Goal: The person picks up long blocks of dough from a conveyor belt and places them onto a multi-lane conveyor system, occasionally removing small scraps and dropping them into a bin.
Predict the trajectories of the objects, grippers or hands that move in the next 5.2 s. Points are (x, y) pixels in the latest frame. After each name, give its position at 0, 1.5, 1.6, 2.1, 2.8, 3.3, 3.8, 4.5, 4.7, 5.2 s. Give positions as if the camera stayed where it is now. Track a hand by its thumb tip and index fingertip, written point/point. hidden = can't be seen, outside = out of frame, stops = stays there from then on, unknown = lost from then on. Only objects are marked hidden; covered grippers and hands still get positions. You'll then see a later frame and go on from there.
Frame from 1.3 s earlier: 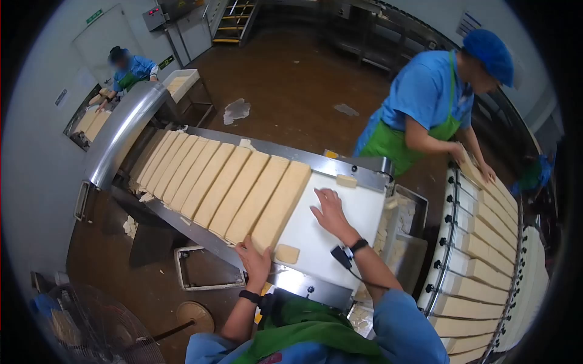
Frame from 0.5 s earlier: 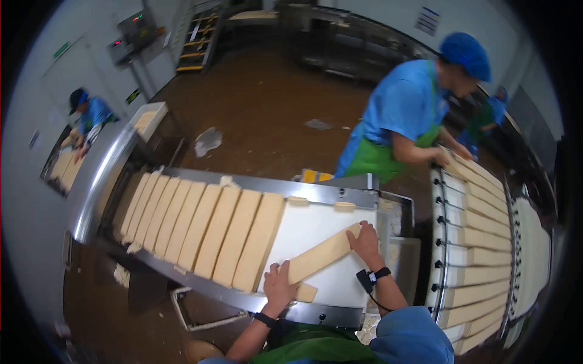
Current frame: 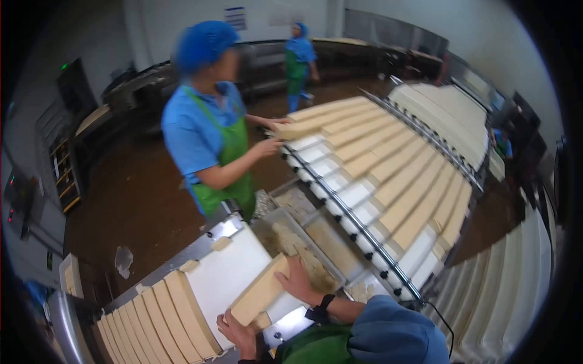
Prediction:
long dough block: (261, 291) (456, 231) (453, 233) (444, 240) (433, 237) (455, 231) stops
long dough block: (191, 314) (191, 314) (191, 314) (191, 314) (191, 314) (212, 301) (223, 297) (255, 280) (253, 291) (384, 265)
thin dough scrap: hidden hidden hidden (405, 251) (314, 273) hidden hidden hidden hidden hidden
left hand: (245, 322)/(228, 310) (405, 268)/(411, 247) (403, 269)/(410, 247) (402, 270)/(407, 245) (314, 278)/(303, 267) (232, 340)/(213, 348) (241, 332)/(215, 337) (255, 320)/(224, 312) (255, 321)/(227, 315) (368, 292)/(367, 266)
right hand: (276, 273)/(286, 257) (414, 268)/(416, 250) (413, 270)/(414, 251) (408, 268)/(410, 245) (403, 271)/(399, 266) (324, 276)/(315, 259) (195, 276)/(192, 264) (242, 254)/(249, 241) (255, 263)/(262, 251) (433, 242)/(434, 238)

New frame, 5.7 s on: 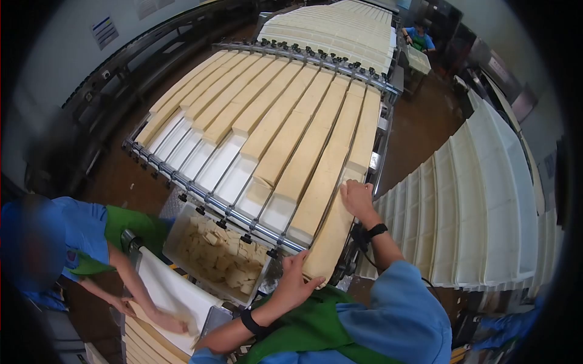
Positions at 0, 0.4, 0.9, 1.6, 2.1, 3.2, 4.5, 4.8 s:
long dough block: (332, 235) (337, 223) (340, 215) (338, 223) (338, 222) (348, 204) hidden hidden
long dough block: (146, 362) (146, 362) (146, 362) (146, 362) (146, 362) (146, 362) (149, 342) (149, 339)
flat dough scrap: hidden hidden hidden (321, 273) (322, 271) (291, 250) hidden hidden
left hand: (322, 279)/(306, 250) (325, 258)/(306, 240) (327, 255)/(314, 232) (315, 268)/(311, 242) (316, 267)/(311, 241) (283, 251)/(277, 235) (184, 349)/(175, 359) (185, 347)/(174, 357)
right hand: (342, 186)/(347, 188) (350, 183)/(356, 172) (355, 183)/(363, 169) (352, 177)/(361, 176) (355, 174)/(363, 169) (323, 247)/(323, 220) (140, 325)/(129, 319) (135, 313)/(130, 305)

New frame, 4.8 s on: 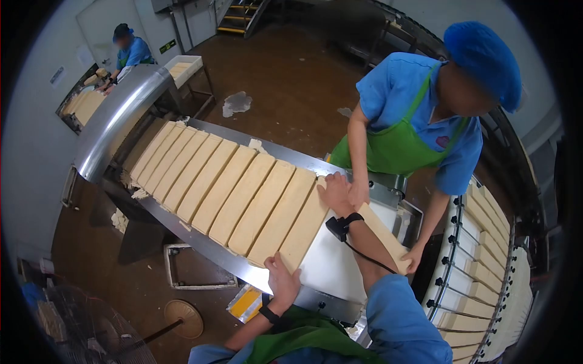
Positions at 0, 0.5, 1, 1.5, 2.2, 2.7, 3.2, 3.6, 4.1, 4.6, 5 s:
long dough block: (305, 225) (341, 241) (397, 274) (472, 285) stops
long dough block: (282, 217) (282, 217) (282, 217) (282, 217) (282, 217) (282, 217) (309, 228) (326, 235) (351, 252) (452, 295) (463, 303)
left hand: (299, 271)/(277, 253) (314, 273)/(300, 249) (330, 280)/(328, 261) (447, 290)/(461, 271) (448, 272)/(453, 263) (361, 263)/(359, 248) (304, 273)/(280, 260) (315, 273)/(295, 255) (321, 280)/(313, 254) (418, 295)/(433, 279) (452, 308)/(462, 290)
right hand: (319, 189)/(327, 180) (358, 218)/(370, 211) (393, 259)/(405, 253) (475, 282)/(481, 283) (448, 278)/(462, 269) (434, 261)/(446, 249) (328, 198)/(333, 186) (343, 208)/(353, 202) (373, 243)/(383, 236) (463, 297)/(468, 297) (462, 298)/(466, 301)

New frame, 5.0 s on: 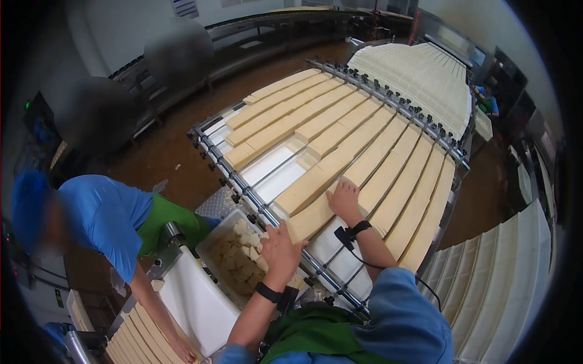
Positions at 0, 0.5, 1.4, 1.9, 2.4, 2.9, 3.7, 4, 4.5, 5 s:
long dough block: (314, 217) (315, 210) (315, 212) (315, 212) (316, 211) (324, 203) (330, 203) stops
long dough block: (148, 338) (148, 338) (148, 338) (148, 338) (148, 338) (148, 338) (174, 323) (178, 322) (188, 311) (205, 306)
small dough slice: hidden hidden (287, 234) (286, 235) (239, 267) hidden hidden hidden hidden hidden
left hand: (301, 244)/(285, 222) (283, 239)/(274, 226) (280, 253)/(278, 242) (287, 245)/(290, 236) (281, 244)/(286, 237) (272, 266)/(273, 256) (200, 350)/(186, 357) (200, 348)/(183, 354) (203, 343)/(183, 345) (211, 338)/(190, 335)
right hand: (328, 194)/(339, 183) (293, 243)/(297, 219) (296, 237)/(295, 219) (295, 240)/(291, 231) (275, 243)/(278, 226) (295, 231)/(294, 208) (187, 293)/(175, 283) (157, 303)/(149, 293) (171, 286)/(173, 275) (197, 285)/(202, 270)

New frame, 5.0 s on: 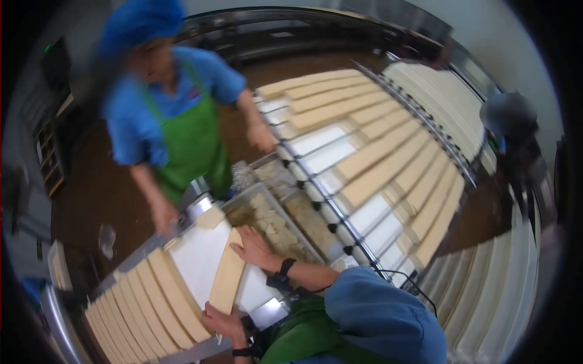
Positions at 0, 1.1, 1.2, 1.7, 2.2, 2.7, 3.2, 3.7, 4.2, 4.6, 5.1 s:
long dough block: (228, 272) (395, 211) (397, 207) (414, 198) (407, 200) (406, 202) (407, 202) (407, 203) (405, 202) (392, 203) (387, 205)
small dough scrap: hidden hidden hidden (365, 224) (303, 236) hidden hidden hidden hidden hidden hidden
left hand: (231, 309)/(207, 304) (367, 244)/(357, 217) (368, 237)/(360, 215) (358, 231)/(369, 210) (298, 238)/(291, 223) (291, 277)/(298, 268) (299, 290)/(303, 282) (301, 293)/(300, 284) stops
right hand: (232, 245)/(240, 230) (379, 193)/(394, 188) (381, 195)/(395, 190) (359, 233)/(367, 212) (356, 234)/(353, 227) (354, 235)/(355, 226) (357, 231)/(357, 225) (358, 231)/(356, 225) (359, 233)/(355, 228) (353, 231)/(350, 227) (354, 229)/(351, 226)

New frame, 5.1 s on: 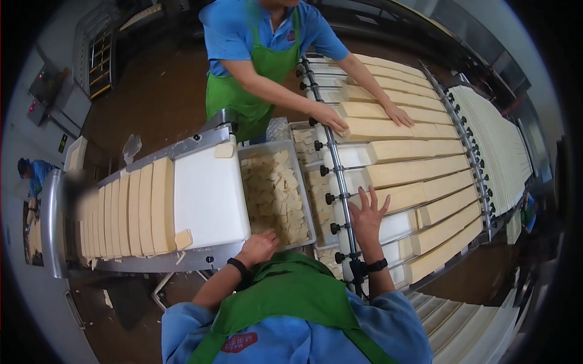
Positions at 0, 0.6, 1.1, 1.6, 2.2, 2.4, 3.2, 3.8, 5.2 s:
long dough block: (147, 209) (147, 209) (147, 209) (150, 209) (162, 206) (178, 203) (284, 207) (299, 201) (239, 206)
left hand: (275, 248)/(274, 243) (262, 243)/(264, 236) (169, 253)/(155, 251) (165, 240)/(147, 241) (171, 238)/(152, 232) (175, 236)/(157, 223) (242, 230)/(231, 209) (280, 230)/(259, 202) (239, 245)/(241, 211)
right hand: (352, 210)/(350, 205) (354, 210)/(358, 187) (310, 202)/(314, 180) (150, 182)/(149, 169) (166, 175)/(171, 165) (190, 170)/(200, 160) (316, 204)/(342, 191) (331, 239)/(368, 181) (222, 205)/(222, 163)

